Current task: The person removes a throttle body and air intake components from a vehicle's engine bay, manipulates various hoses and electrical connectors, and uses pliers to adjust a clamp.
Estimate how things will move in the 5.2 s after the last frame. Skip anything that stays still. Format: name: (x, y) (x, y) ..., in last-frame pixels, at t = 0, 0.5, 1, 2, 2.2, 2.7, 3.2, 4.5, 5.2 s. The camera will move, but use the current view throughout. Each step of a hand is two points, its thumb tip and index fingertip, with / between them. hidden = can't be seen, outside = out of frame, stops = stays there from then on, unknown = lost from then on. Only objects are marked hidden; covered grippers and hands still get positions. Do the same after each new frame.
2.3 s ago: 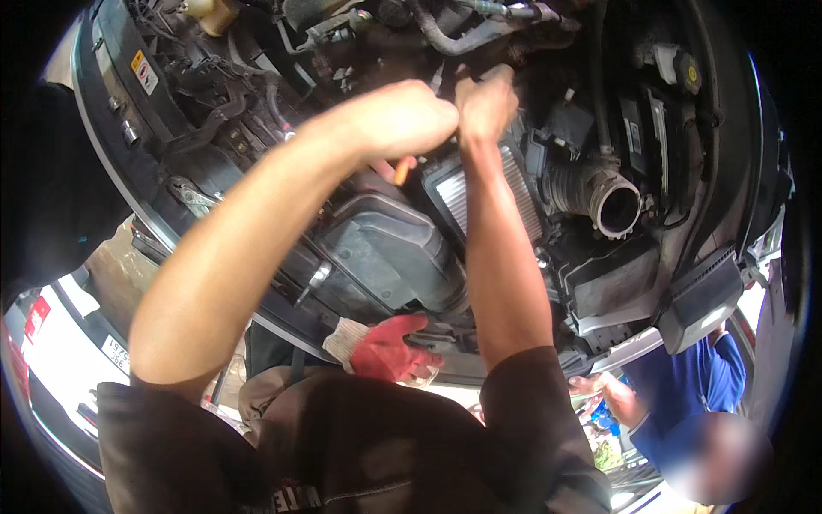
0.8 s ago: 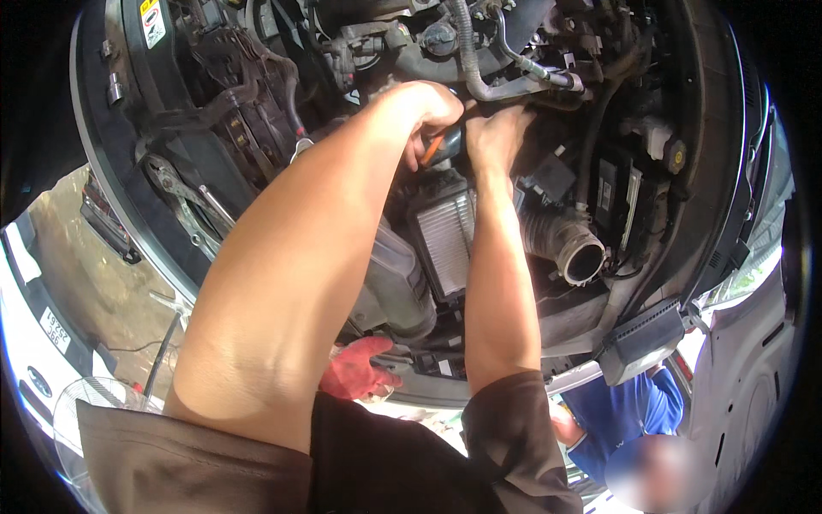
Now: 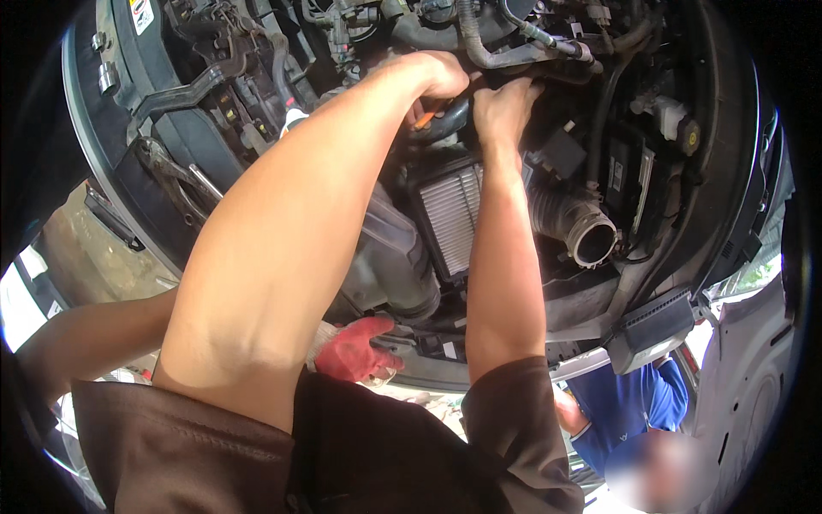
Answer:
orange-handled long-nose pliers: (433, 113) (441, 112) hidden hidden hidden hidden hidden (277, 348) (280, 241)
left hand: (451, 85)/(443, 104) (460, 87)/(451, 104) (462, 90)/(452, 104) (433, 80)/(426, 76) (426, 80)/(418, 75) (416, 67)/(411, 60) (413, 62)/(414, 45) (301, 365)/(272, 328) (303, 252)/(249, 219)
right hand: (478, 78)/(528, 67) (477, 78)/(527, 66) (477, 74)/(527, 66) (471, 148)/(513, 132) (454, 331)/(480, 319) (446, 366)/(461, 357) (444, 362)/(460, 355) (458, 350)/(468, 347) (456, 342)/(470, 339)

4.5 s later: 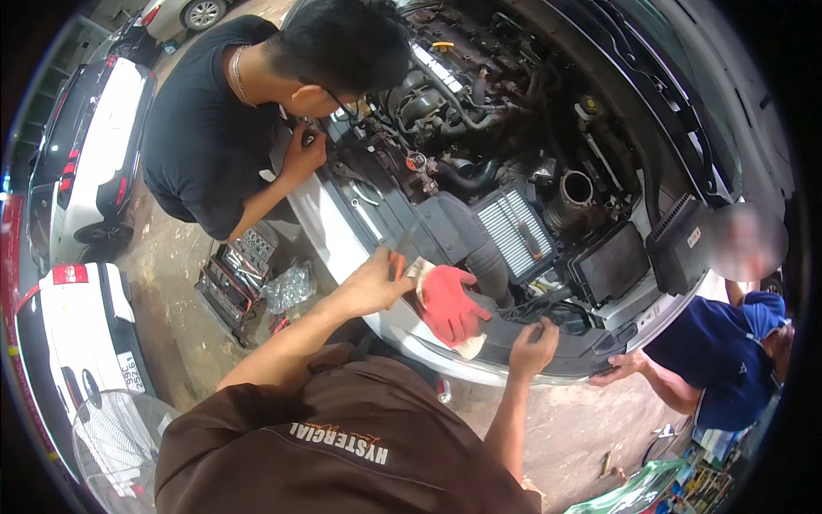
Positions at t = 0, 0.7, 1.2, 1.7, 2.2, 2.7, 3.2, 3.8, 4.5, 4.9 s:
orange-handled long-nose pliers: (398, 257) (403, 218) (398, 225) stops
ribbed air intake hose: (572, 195) (572, 195) (572, 195) (568, 197) (615, 158) (633, 144) (609, 167) (571, 195) stops
small metal hose clamp: hidden hidden hidden hidden hidden hidden hidden (457, 320) (372, 209) (375, 210)
left hand: (412, 277)/(393, 264) (415, 223)/(383, 217) (417, 232)/(391, 235) (518, 240)/(510, 235) (522, 210)/(520, 207) (567, 211)/(567, 207) (554, 238)/(550, 231) (466, 325)/(460, 311) (378, 213)/(373, 203) (377, 214)/(372, 205)
right hand: (536, 325)/(543, 318) (533, 322)/(543, 317) (550, 307)/(554, 301) (566, 212)/(583, 179) (613, 153)/(620, 125) (631, 148)/(631, 115) (609, 170)/(616, 138) (567, 204)/(587, 175) (495, 309)/(507, 304) (495, 314)/(504, 310)

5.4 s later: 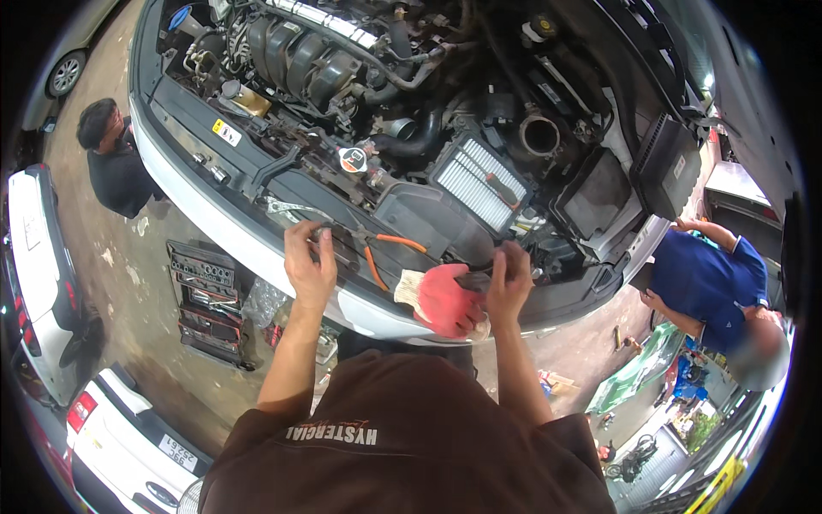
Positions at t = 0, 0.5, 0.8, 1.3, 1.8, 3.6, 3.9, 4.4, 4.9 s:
silver locking pliers: (293, 211) (293, 211) (293, 211) (293, 211) (293, 211) (283, 222) (397, 351) (524, 362) (529, 371)
small metal hose clamp: (320, 231) (304, 224) (305, 225) (303, 229) (355, 211) (555, 322) (545, 316) (563, 351) (559, 361)
left hand: (326, 231)/(317, 224) (308, 226)/(300, 216) (311, 228)/(302, 218) (307, 230)/(299, 219) (359, 206)/(350, 191) (270, 181)/(274, 190) (410, 333)/(423, 337) (506, 371)/(486, 362) (495, 376)/(489, 371)
right hand: (501, 253)/(505, 244) (465, 149)/(458, 149) (429, 106)/(431, 94) (420, 101)/(421, 85) (422, 97)/(425, 82) (564, 327)/(555, 310) (555, 320)/(542, 302) (567, 361)/(560, 340) (561, 370)/(558, 351)

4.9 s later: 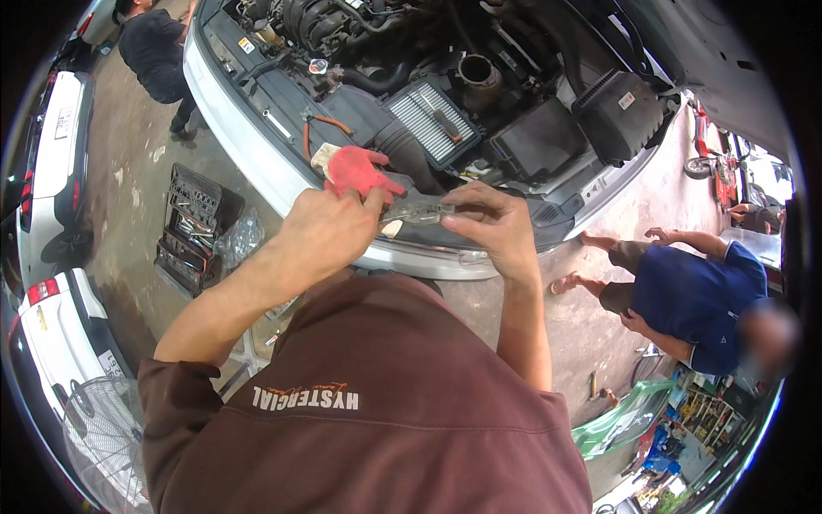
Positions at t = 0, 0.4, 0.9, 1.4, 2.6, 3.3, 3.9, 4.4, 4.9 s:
silver locking pliers: (406, 211) (404, 210) (404, 210) (403, 208) (380, 56) (377, 63) hidden hidden hidden
left hand: (371, 220)/(361, 204) (365, 215)/(358, 200) (366, 213)/(361, 196) (369, 220)/(361, 200) (379, 63)/(370, 93) (382, 63)/(378, 77) (388, 69)/(386, 86) (387, 68)/(388, 83) (392, 69)/(392, 82)
right hand: (448, 219)/(446, 199) (444, 221)/(442, 203) (443, 223)/(443, 203) (447, 219)/(446, 196) (408, 61)/(408, 62) (395, 70)/(396, 74) (399, 70)/(406, 71) stops

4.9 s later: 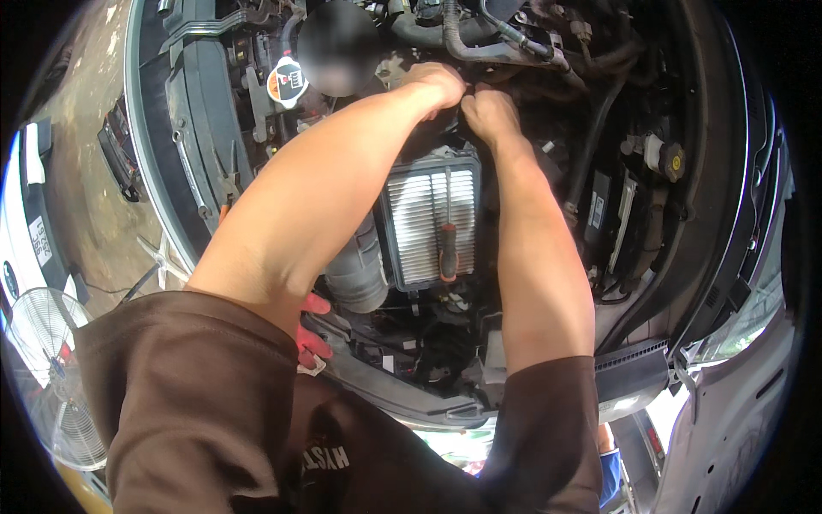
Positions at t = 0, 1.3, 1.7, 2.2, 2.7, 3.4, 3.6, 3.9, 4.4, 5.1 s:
silver locking pliers: hidden hidden (424, 169) (177, 208) (199, 148) (198, 175) stops
left hand: (449, 87)/(435, 108) (451, 99)/(437, 109) (403, 190)/(377, 182) (216, 240)/(207, 238) (237, 174)/(230, 170) (290, 187)/(291, 172) (282, 99)/(291, 91) (201, 45)/(212, 35) (173, 82)/(184, 61) (170, 86)/(184, 63)
right hand: (467, 95)/(474, 98) (468, 97)/(474, 103) (489, 120)/(491, 96) (430, 381)/(437, 361) (418, 408)/(427, 394) (418, 352)/(430, 343) (412, 236)/(422, 224) (415, 85)/(448, 94) (397, 88)/(412, 85) (400, 69)/(428, 85)

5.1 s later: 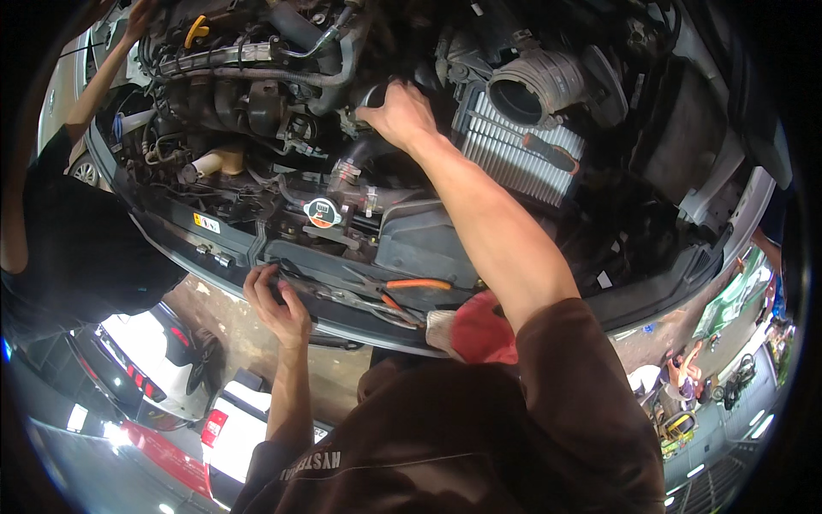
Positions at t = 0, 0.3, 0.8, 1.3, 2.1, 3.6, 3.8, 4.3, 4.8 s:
left hand: (282, 283)/(274, 267) (279, 284)/(270, 269) (280, 279)/(270, 265) (281, 280)/(270, 267) (283, 282)/(274, 267) (279, 279)/(264, 266) (278, 278)/(263, 264) (366, 125)/(332, 126) (363, 116)/(349, 120)
right hand: (363, 114)/(391, 92) (348, 104)/(382, 82) (348, 102)/(388, 78) (347, 103)/(385, 79) (352, 99)/(384, 96) (369, 85)/(390, 83) (367, 88)/(394, 86) (354, 102)/(390, 97) (365, 108)/(392, 97)

